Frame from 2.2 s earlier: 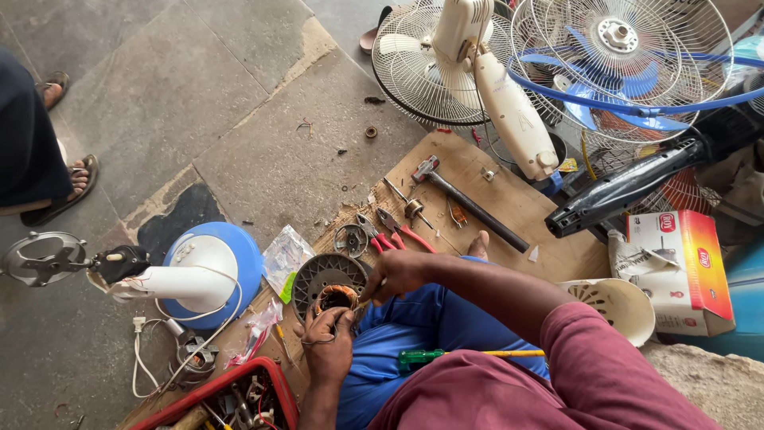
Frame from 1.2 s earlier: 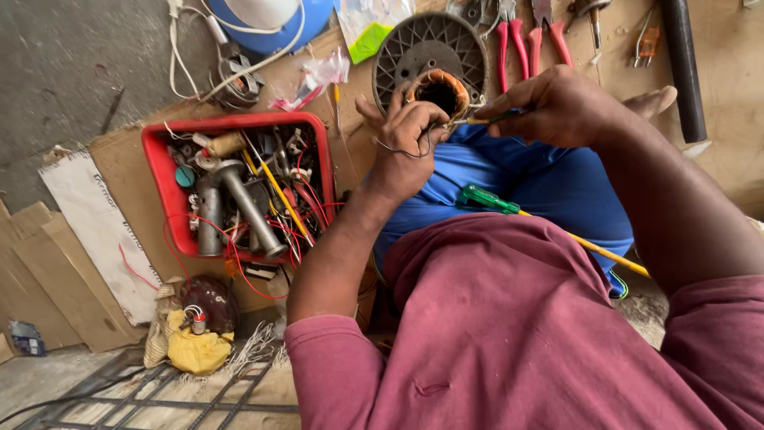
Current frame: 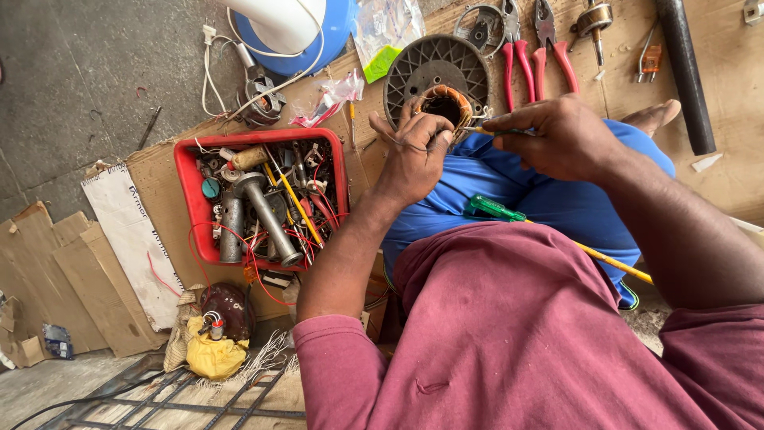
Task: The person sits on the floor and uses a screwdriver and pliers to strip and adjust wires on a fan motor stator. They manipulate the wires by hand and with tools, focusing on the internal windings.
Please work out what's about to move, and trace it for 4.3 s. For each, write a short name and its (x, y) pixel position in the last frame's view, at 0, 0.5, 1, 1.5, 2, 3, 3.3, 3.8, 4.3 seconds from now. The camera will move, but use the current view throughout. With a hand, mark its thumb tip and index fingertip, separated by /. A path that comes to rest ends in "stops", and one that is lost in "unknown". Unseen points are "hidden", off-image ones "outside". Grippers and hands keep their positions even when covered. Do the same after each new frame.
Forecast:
copper-wound fan motor stator with lead wires: (441, 112) (413, 119) (409, 116) (392, 114) (378, 93) (441, 130) (447, 127) (462, 130) (463, 132)
small green and yellow screwdriver: (492, 130) (465, 147) (461, 140) (448, 132) (444, 123) (686, 147) (577, 139) (547, 134) (555, 132)
left hand: (452, 133)/(452, 131) (423, 142)/(422, 140) (415, 148)/(413, 145) (401, 147)/(398, 144) (395, 150)/(386, 128) (457, 184)/(442, 70) (502, 156)/(426, 64) (488, 171)/(442, 63) (488, 175)/(447, 70)
right hand: (500, 145)/(486, 126) (470, 162)/(458, 142) (472, 156)/(453, 135) (455, 152)/(435, 131) (473, 145)/(444, 116) (614, 150)/(632, 139) (527, 152)/(540, 144) (500, 148)/(502, 137) (516, 142)/(517, 136)

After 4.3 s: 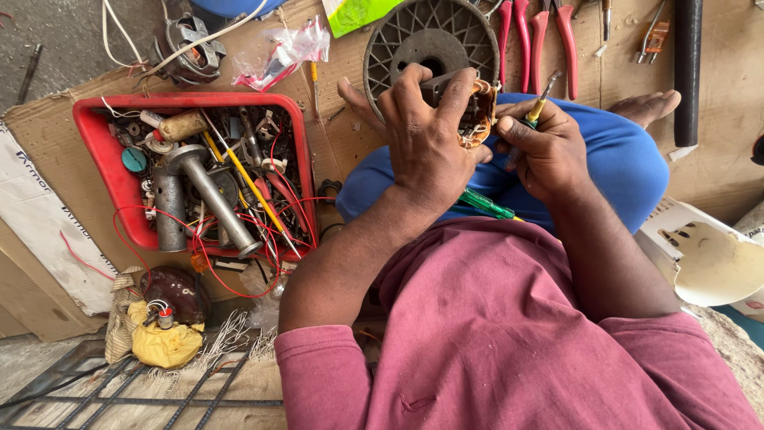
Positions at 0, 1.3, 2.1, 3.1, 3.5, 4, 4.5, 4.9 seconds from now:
copper-wound fan motor stator with lead wires: (470, 112) (377, 77) (416, 90) (413, 96) (412, 96) (413, 95) (411, 92) (408, 85)
small green and yellow screwdriver: (534, 116) (482, 124) (483, 81) (410, 115) (407, 112) (401, 114) (404, 111) (394, 102)
left hand: (487, 147)/(475, 71) (414, 79)/(361, 49) (401, 109)/(386, 90) (380, 92)/(379, 79) (379, 89)/(380, 78) (380, 89)/(380, 80) (375, 87)/(376, 74) (370, 81)/(374, 70)
right hand: (506, 121)/(506, 116) (446, 136)/(448, 112) (438, 103)/(449, 61) (421, 128)/(410, 112) (416, 129)/(406, 109) (406, 132)/(402, 111) (402, 121)/(405, 92) (395, 116)/(396, 100)

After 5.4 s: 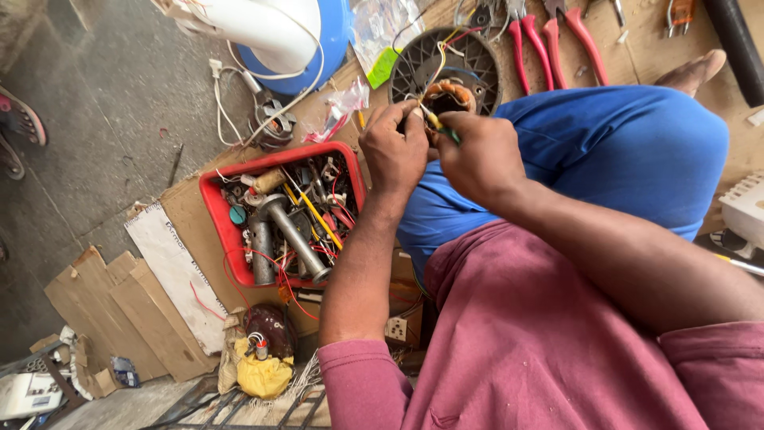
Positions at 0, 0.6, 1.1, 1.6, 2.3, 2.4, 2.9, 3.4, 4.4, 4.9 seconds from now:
copper-wound fan motor stator with lead wires: (448, 107) (444, 106) (446, 106) (441, 111) (433, 113) (433, 114) (428, 115) (423, 117) stops
small green and yellow screwdriver: (438, 125) (426, 126) (429, 117) (428, 127) (421, 125) (420, 125) (420, 125) (416, 123) stops
left hand: (413, 111)/(414, 101) (407, 112)/(409, 103) (412, 109)/(412, 103) (413, 106)/(409, 92) (399, 109)/(399, 102) (397, 110)/(397, 103) (391, 109)/(393, 102) (395, 103)/(393, 101) (386, 107)/(388, 110) (386, 113)/(386, 111)
right hand: (432, 129)/(433, 107) (425, 129)/(426, 109) (428, 117)/(428, 98) (434, 140)/(431, 125) (423, 140)/(423, 122) (426, 140)/(422, 123) (428, 116)/(422, 126) (422, 134)/(421, 118) (416, 136)/(414, 119) (422, 131)/(419, 120)

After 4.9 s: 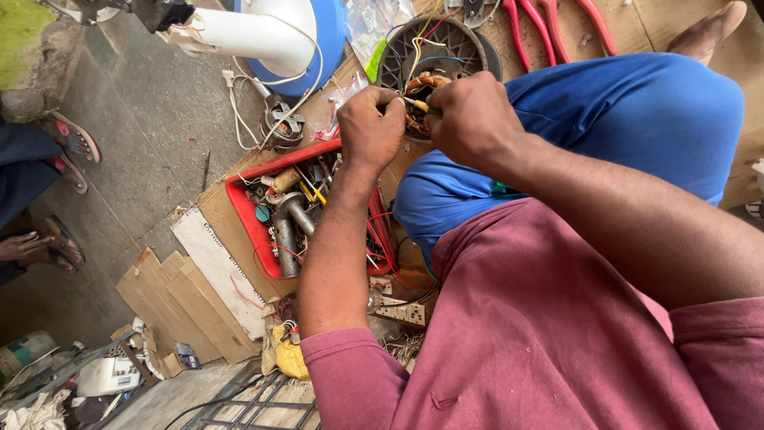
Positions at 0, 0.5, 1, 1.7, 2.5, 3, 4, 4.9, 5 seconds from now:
copper-wound fan motor stator with lead wires: (426, 102) (428, 101) (428, 100) (436, 100) (435, 98) (435, 98) (435, 98) (474, 98) (478, 98)
small green and yellow screwdriver: (423, 106) (423, 109) (420, 110) (478, 78) (548, 122) (490, 142) (478, 151) (574, 100) (580, 100)
left hand: (396, 100)/(396, 98) (396, 95)/(395, 99) (397, 99)/(395, 104) (398, 104)/(398, 102) (411, 152)/(418, 144) (419, 163)/(434, 162) (393, 180)/(395, 168) (459, 48)/(456, 57) (458, 52)/(453, 59)
right hand: (430, 115)/(427, 104) (432, 117)/(430, 105) (428, 123)/(426, 105) (482, 97)/(479, 75) (507, 134)/(504, 144) (455, 140)/(449, 158) (442, 161)/(437, 153) (520, 118)/(524, 89) (522, 129)/(540, 82)

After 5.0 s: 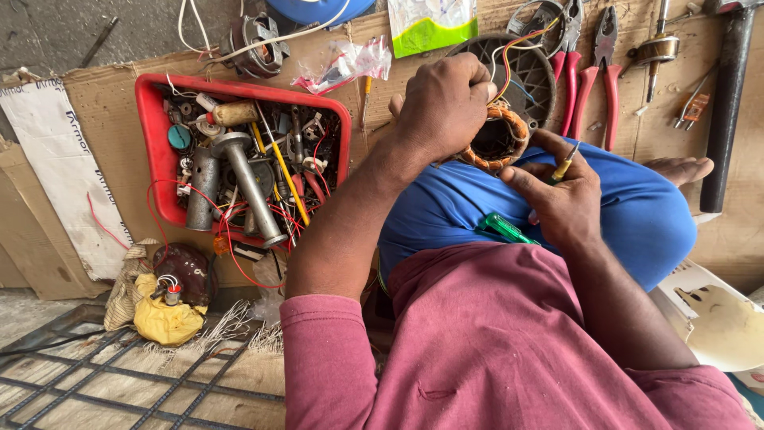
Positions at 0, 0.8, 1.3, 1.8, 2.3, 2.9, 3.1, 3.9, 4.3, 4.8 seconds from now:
copper-wound fan motor stator with lead wires: (494, 137) (495, 138) (496, 138) (526, 112) (531, 94) (532, 88) (531, 88) (482, 129) (487, 130) (492, 127)
small green and yellow screwdriver: (559, 173) (545, 165) (544, 165) (573, 126) (580, 99) (606, 63) (607, 63) (664, 186) (528, 156) (549, 161)
left hand: (492, 85)/(483, 88) (481, 95)/(475, 98) (500, 84)/(496, 88) (563, 41)/(510, 21) (535, 150)/(526, 154) (531, 91)/(545, 114) (530, 99)/(505, 114) (472, 107)/(478, 82) (473, 113)/(479, 86) (469, 115)/(470, 81)
right hand: (509, 176)/(532, 142) (490, 177)/(525, 117) (490, 178)/(525, 121) (515, 150)/(534, 94) (529, 135)/(533, 96) (583, 54)/(571, 66) (576, 56)/(571, 67) (623, 170)/(612, 165) (486, 164)/(529, 131) (513, 157)/(523, 125)

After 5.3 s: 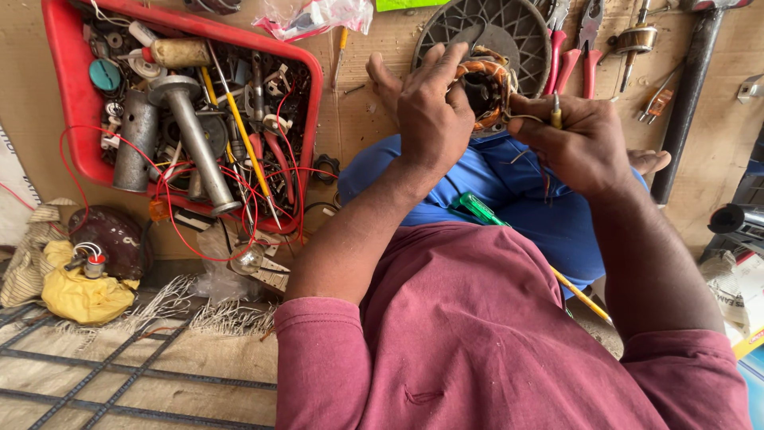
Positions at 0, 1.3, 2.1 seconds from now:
copper-wound fan motor stator with lead wires: (480, 93) (488, 88) (499, 85)
small green and yellow screwdriver: (555, 121) (577, 96) (587, 100)
left hand: (452, 83)/(462, 44) (464, 71)/(470, 27) (475, 69)/(476, 20)
right hand: (514, 126)/(511, 104) (538, 118)/(526, 95) (542, 117)/(536, 86)

